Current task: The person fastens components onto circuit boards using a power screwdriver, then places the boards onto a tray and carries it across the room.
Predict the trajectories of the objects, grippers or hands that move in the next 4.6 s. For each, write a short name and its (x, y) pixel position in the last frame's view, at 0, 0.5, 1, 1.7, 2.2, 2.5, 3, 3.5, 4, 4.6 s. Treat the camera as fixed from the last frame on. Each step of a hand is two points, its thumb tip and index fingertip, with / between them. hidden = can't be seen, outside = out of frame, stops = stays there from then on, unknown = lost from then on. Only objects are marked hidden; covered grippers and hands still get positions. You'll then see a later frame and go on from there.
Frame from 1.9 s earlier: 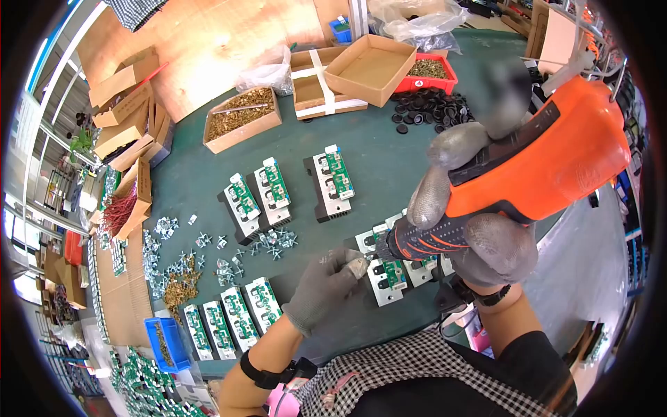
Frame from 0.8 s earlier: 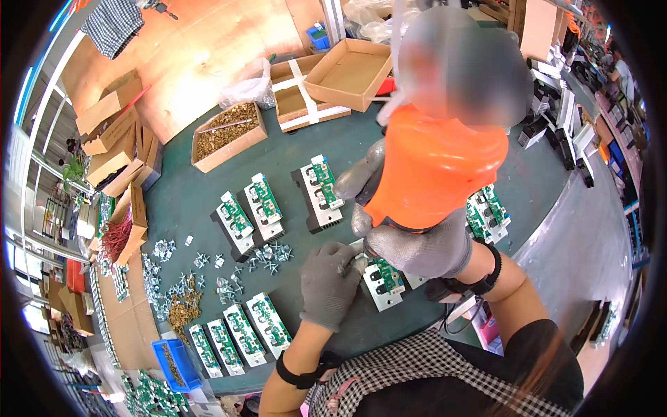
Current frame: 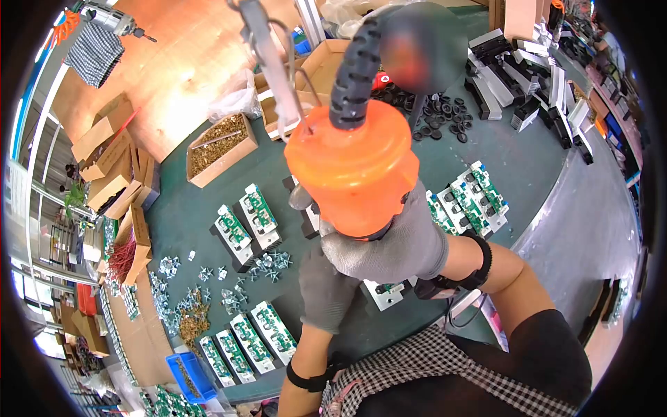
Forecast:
orange power screwdriver: (356, 175) (369, 168) (357, 168) (357, 164) (348, 167) (354, 167) (364, 176) (380, 168) (458, 228) (485, 269)
circuit board on heat sink: (386, 293) (386, 293) (386, 293) (389, 288) (394, 289) (386, 291) (368, 290) stops
small metal screw with clip: hidden hidden hidden hidden hidden hidden hidden hidden (320, 275) (350, 285)
left hand: (362, 264)/(349, 246) (378, 249)/(367, 231) (382, 263)/(369, 236) (412, 287)/(372, 253) (415, 287)/(383, 258) (386, 278)/(355, 251) (365, 273)/(351, 257) (326, 273)/(317, 259) (318, 280)/(315, 273) (340, 291)/(355, 284)
right hand: (323, 238)/(313, 167) (328, 232)/(317, 177) (322, 228)/(316, 162) (322, 231)/(317, 172) (326, 237)/(323, 171) (324, 234)/(317, 174) (322, 233)/(317, 169) (320, 245)/(297, 174) (382, 282)/(382, 145) (419, 317)/(430, 178)

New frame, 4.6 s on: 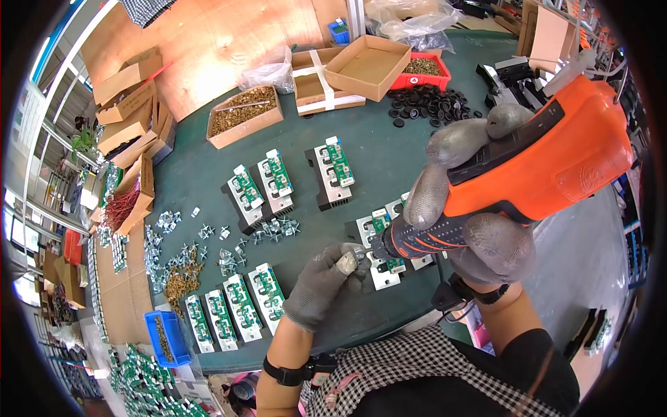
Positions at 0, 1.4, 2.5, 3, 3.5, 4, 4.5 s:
orange power screwdriver: (516, 175) (448, 188) (418, 179) (430, 195) (483, 134) (553, 110) (522, 120)
circuit board on heat sink: (381, 253) (381, 253) (381, 253) (381, 253) (381, 253) (308, 260) (299, 278)
left hand: (352, 255)/(364, 254) (380, 267)/(373, 253) (374, 267)/(366, 251) (372, 266)/(366, 247) (375, 269)/(368, 237) (344, 294)/(337, 254) (312, 226)/(306, 223)
right hand: (464, 224)/(475, 109) (373, 243)/(385, 162) (379, 234)/(392, 168) (377, 239)/(395, 166) (408, 195)/(414, 121) (525, 124)/(530, 77) (470, 150)/(482, 81)

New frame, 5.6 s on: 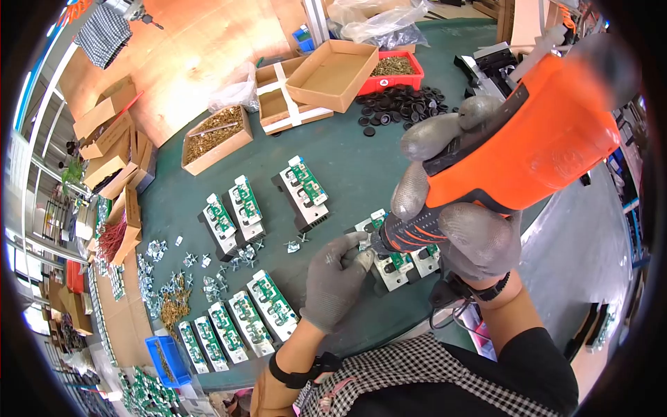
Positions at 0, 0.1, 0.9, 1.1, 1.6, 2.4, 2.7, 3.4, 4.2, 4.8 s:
orange power screwdriver: (505, 162) (503, 159) (441, 131) (426, 128) (408, 122) (386, 124) (366, 125) (386, 129) (436, 108) (518, 170)
left hand: (369, 258)/(363, 240) (371, 255)/(365, 238) (361, 234)/(362, 224) (362, 240)/(358, 234) (369, 239)/(359, 228) (371, 240)/(357, 226) (367, 243)/(355, 230) (371, 248)/(359, 232) (318, 247)/(317, 238) (354, 259)/(361, 256)
right hand: (438, 219)/(450, 98) (428, 211)/(446, 95) (376, 187)/(383, 116) (366, 195)/(373, 123) (364, 198)/(362, 138) (360, 187)/(359, 131) (353, 185)/(346, 141) (352, 188)/(356, 120) (363, 182)/(347, 101) (463, 216)/(460, 101)

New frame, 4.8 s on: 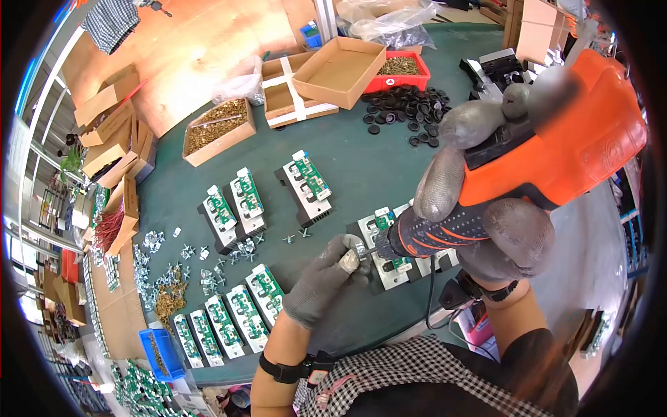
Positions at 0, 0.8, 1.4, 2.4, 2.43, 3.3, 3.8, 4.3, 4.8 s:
orange power screwdriver: (532, 167) (497, 183) (431, 174) (579, 102) (575, 101) (570, 118) (554, 156) (546, 163) (527, 185)
circuit board on heat sink: (387, 252) (387, 252) hidden (399, 255) (398, 254) (298, 307) stops
left hand: (357, 255)/(364, 252) (378, 266)/(379, 251) (385, 267)/(375, 247) (413, 287)/(412, 238) (410, 288)/(409, 240) (295, 244)/(289, 236) (299, 238)/(298, 232) (313, 238)/(310, 233) (348, 244)/(347, 257)
right hand: (479, 210)/(480, 100) (427, 229)/(428, 167) (382, 227)/(398, 156) (540, 115)/(556, 81) (542, 115)/(556, 83) (532, 124)/(540, 91) (513, 189)/(522, 70) (501, 206)/(510, 74) (470, 248)/(500, 89)

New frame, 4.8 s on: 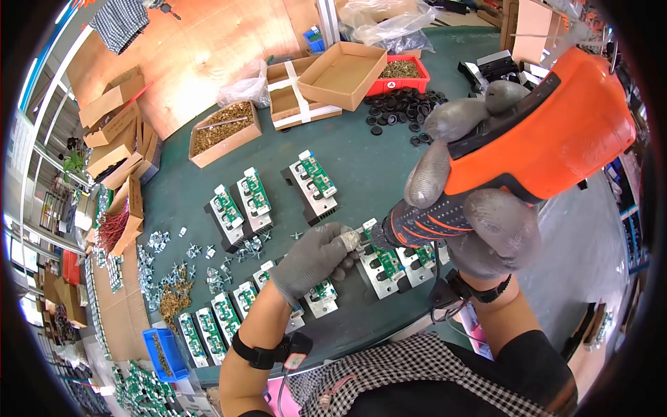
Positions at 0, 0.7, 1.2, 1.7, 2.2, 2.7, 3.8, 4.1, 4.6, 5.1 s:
orange power screwdriver: (516, 156) (507, 168) (481, 159) (424, 145) (375, 139) (404, 124) (514, 202) (485, 205) (438, 199) (424, 209)
left hand: (355, 236)/(355, 250) (351, 229)/(351, 243) (351, 231)/(352, 241) (362, 250)/(354, 235) (362, 253)/(350, 239) (336, 243)/(333, 234) (358, 268)/(356, 273) (366, 281)/(361, 273) (372, 278)/(368, 262) (373, 277)/(366, 265)
right hand: (473, 213)/(488, 81) (428, 230)/(466, 91) (404, 207)/(425, 126) (363, 197)/(374, 134) (339, 195)/(351, 136) (338, 196)/(339, 111) (437, 235)/(470, 138) (406, 243)/(406, 192) (362, 257)/(373, 179) (357, 264)/(358, 197)

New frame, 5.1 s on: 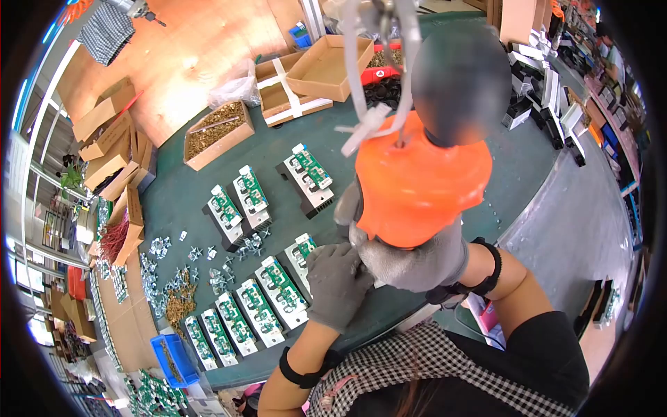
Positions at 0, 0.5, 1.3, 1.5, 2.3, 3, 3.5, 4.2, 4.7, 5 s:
orange power screwdriver: (417, 188) (470, 138) (554, 112) (546, 116) (465, 99) (401, 98) (416, 86) (428, 95) (439, 110) (441, 104)
left hand: (374, 264)/(366, 253) (260, 236)/(257, 238) (392, 225)/(387, 225) (395, 220)/(387, 225) (388, 221)/(384, 208) (403, 219)/(387, 205) (383, 233)/(382, 207) (394, 221)/(388, 205) stops
right hand: (353, 249)/(348, 180) (399, 219)/(396, 88) (527, 146)/(522, 40) (501, 156)/(508, 53) (430, 157)/(425, 93) (416, 151)/(405, 98) (419, 137)/(429, 81) (408, 143)/(420, 82) (403, 156)/(413, 96) (400, 160)/(396, 93)

